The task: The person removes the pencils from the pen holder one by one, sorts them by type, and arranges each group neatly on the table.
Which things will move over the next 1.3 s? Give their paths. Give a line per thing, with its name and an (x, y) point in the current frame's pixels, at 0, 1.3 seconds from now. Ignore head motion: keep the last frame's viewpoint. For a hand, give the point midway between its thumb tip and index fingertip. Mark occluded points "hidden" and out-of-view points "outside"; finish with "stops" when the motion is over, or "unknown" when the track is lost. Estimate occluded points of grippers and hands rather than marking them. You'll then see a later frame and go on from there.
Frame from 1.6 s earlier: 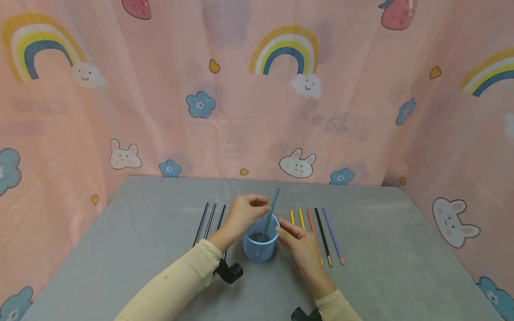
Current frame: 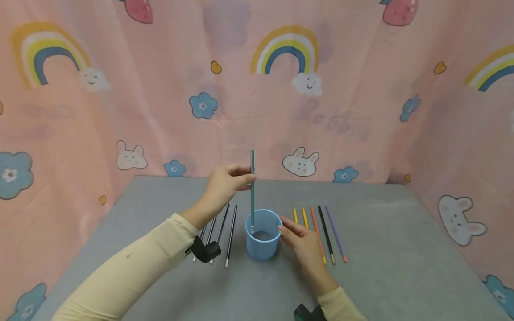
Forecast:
teal pencil: (253, 191) (198, 215)
left hand: (262, 173) (212, 197)

